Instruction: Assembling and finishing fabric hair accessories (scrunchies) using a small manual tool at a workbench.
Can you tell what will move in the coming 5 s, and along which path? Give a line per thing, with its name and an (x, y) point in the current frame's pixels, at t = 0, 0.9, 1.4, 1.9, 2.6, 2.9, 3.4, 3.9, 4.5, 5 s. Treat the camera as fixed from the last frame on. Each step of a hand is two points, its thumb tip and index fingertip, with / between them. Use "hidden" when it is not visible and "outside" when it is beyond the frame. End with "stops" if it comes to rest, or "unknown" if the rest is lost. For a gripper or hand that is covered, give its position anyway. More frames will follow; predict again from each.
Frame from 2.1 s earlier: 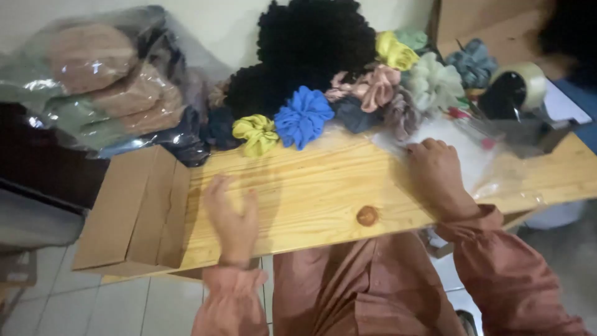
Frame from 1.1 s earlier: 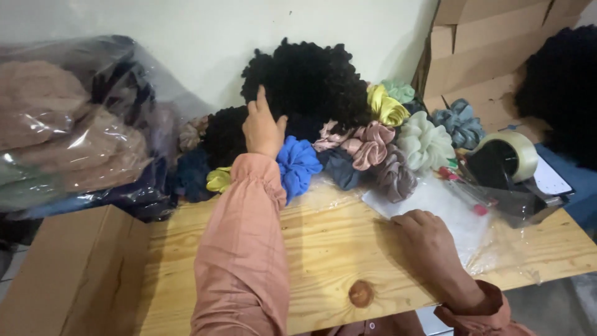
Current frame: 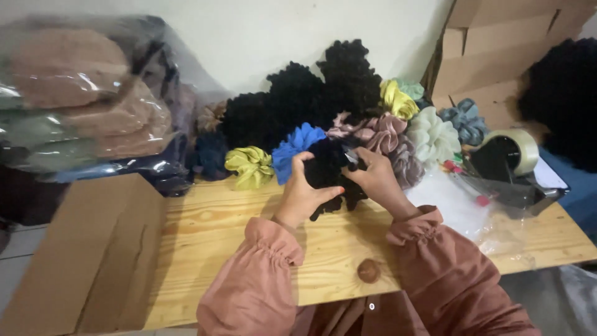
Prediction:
black ruffled scrunchie: (332, 174) (333, 184) (315, 177) (319, 170) (322, 170) (325, 173) (324, 170) (320, 162) (321, 164) (323, 170)
small metal hand tool: (352, 156) (369, 165) (326, 164) (341, 173) (337, 166) (344, 153) (356, 173) (331, 173) (329, 173) (335, 169)
left hand: (342, 188)/(311, 153) (304, 161)/(309, 158) (295, 157)/(293, 159) (298, 157)/(298, 148) (318, 181)/(308, 153) (311, 185)/(309, 161) (320, 175)/(318, 152) (323, 178)/(319, 150) (322, 178)/(317, 152) (323, 174)/(315, 168)
right hand: (342, 168)/(345, 156) (359, 168)/(356, 159) (321, 179)/(318, 173) (333, 177)/(323, 172) (335, 167)/(338, 184) (343, 151)/(344, 176) (347, 158)/(334, 175) (333, 177)/(323, 166) (332, 178)/(322, 167) (341, 171)/(327, 164)

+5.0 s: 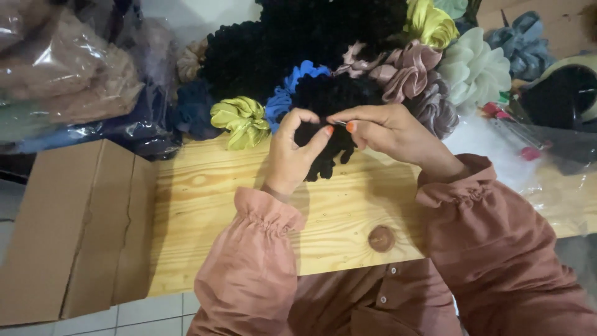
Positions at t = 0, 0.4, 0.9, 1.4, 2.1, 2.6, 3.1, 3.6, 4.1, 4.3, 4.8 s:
black ruffled scrunchie: (328, 123) (330, 125) (326, 124) (328, 130) (327, 131) (329, 133) (329, 140) (331, 147) (334, 142) (328, 134) (325, 130)
small metal hand tool: (343, 122) (341, 123) (343, 122) (350, 109) (353, 114) (344, 123) (355, 119) (345, 124) (346, 119) (353, 116) (352, 116)
left hand: (329, 128)/(319, 121) (326, 132)/(310, 133) (315, 126)/(301, 126) (313, 131)/(309, 94) (310, 134)/(300, 122) (316, 138)/(314, 91) (317, 125)/(309, 128) (331, 145)/(318, 124) (325, 137)/(317, 120) (318, 132)/(309, 115) (318, 124)/(316, 118)
right hand: (351, 126)/(333, 117) (347, 127)/(332, 116) (350, 122)/(334, 118) (359, 112)/(342, 102) (359, 114)/(339, 109) (351, 123)/(336, 119) (362, 118)/(341, 119) (351, 123)/(339, 124) (353, 118)/(342, 115) (359, 117)/(342, 110) (359, 120)/(342, 110)

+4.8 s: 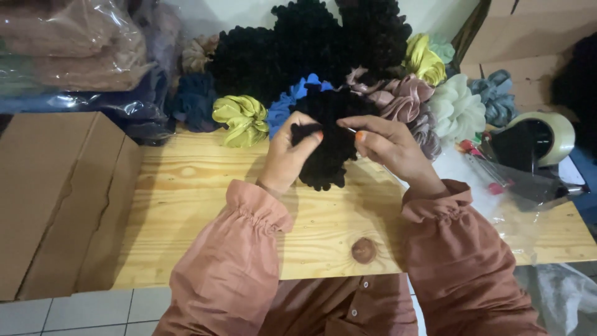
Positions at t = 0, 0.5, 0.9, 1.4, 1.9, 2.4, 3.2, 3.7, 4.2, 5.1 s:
black ruffled scrunchie: (326, 140) (326, 144) (324, 138) (323, 142) (321, 149) (323, 152) (325, 154) (323, 149) (322, 152) (331, 148)
small metal hand tool: (354, 131) (347, 132) (350, 134) (348, 134) (335, 167) (348, 141) (341, 143) (351, 135) (346, 133) (366, 133)
left hand: (319, 133)/(319, 127) (320, 142)/(315, 137) (307, 137)/(307, 132) (312, 140)/(313, 99) (326, 132)/(298, 116) (314, 130)/(301, 116) (323, 135)/(308, 125) (310, 127)/(298, 113) (277, 111)/(305, 137) (316, 147)/(320, 113)
right hand: (360, 135)/(344, 124) (354, 135)/(338, 129) (356, 134)/(342, 130) (355, 135)/(343, 125) (346, 167)/(330, 147) (357, 143)/(336, 132) (349, 143)/(337, 139) (358, 137)/(341, 132) (352, 135)/(339, 131) (372, 137)/(354, 116)

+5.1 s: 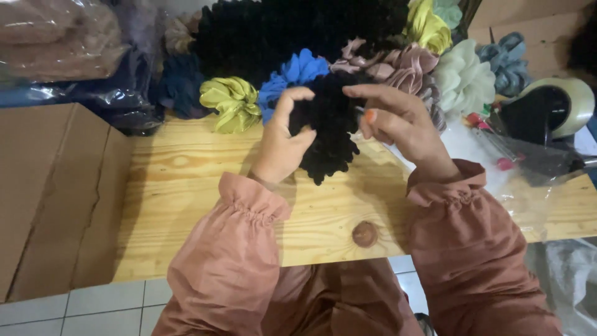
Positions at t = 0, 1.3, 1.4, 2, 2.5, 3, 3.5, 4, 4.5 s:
small metal hand tool: (362, 110) (337, 119) (337, 114) (342, 110) (342, 111) (349, 97) (344, 107) (349, 103) (342, 108)
left hand: (311, 128)/(312, 91) (332, 130)/(311, 124) (333, 132)/(310, 126) (330, 124)/(305, 121) (316, 96)/(308, 120) (313, 121)/(314, 106) (303, 119)/(314, 110) (303, 121)/(310, 113) (303, 119)/(309, 113)
right hand: (368, 115)/(349, 92) (346, 121)/(330, 112) (345, 119)/(331, 110) (350, 113)/(336, 107) (346, 110)/(338, 113) (353, 95)/(339, 98) (348, 108)/(337, 103) (356, 105)/(344, 100) (349, 106)/(336, 104)

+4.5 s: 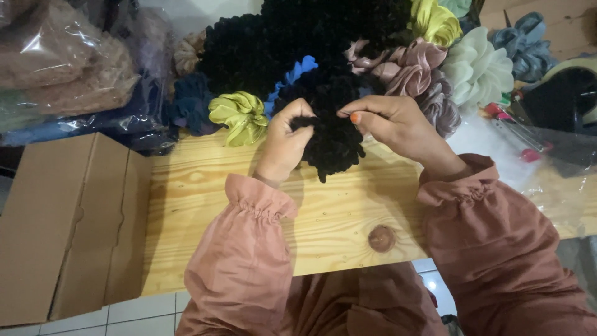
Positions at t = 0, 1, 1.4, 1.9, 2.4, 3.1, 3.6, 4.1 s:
black ruffled scrunchie: (329, 127) (331, 128) (333, 126) (335, 115) (337, 117) (335, 128) stops
small metal hand tool: (347, 115) (348, 115) (345, 118) (358, 106) (344, 127) (344, 123) (346, 117) (351, 116)
left hand: (310, 128)/(315, 121) (312, 123)/(317, 114) (319, 129)/(322, 123) (311, 125)/(314, 118) (316, 127)/(314, 88) (324, 126)/(306, 107) (319, 135)/(311, 105) (311, 136)/(314, 108)
right hand: (354, 112)/(341, 111) (358, 117)/(341, 106) (353, 120)/(339, 115) (365, 109)/(350, 98) (353, 130)/(337, 111) (357, 128)/(339, 115) (359, 119)/(342, 112) (360, 119)/(343, 110)

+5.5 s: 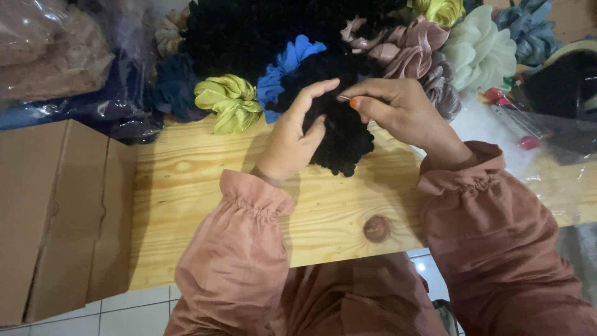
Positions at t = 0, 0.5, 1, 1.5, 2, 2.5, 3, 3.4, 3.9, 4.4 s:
small metal hand tool: (347, 98) (351, 98) (371, 87) (347, 122) (356, 95) (345, 109) (361, 95) (346, 111) (360, 98) (350, 101)
left hand: (323, 118)/(337, 78) (320, 117)/(320, 79) (312, 117)/(318, 93) (327, 103)/(314, 105) (331, 117)/(317, 101) (329, 113)/(314, 98) (324, 108)/(317, 84) (325, 102)/(317, 101) (318, 110)/(306, 106) (320, 122)/(314, 114)
right hand: (354, 98)/(341, 96) (357, 97)/(346, 95) (378, 87)/(360, 84) (356, 128)/(340, 120) (367, 97)/(347, 82) (350, 107)/(336, 102) (369, 97)/(349, 84) (351, 111)/(335, 94) (370, 102)/(349, 90) (359, 103)/(344, 98)

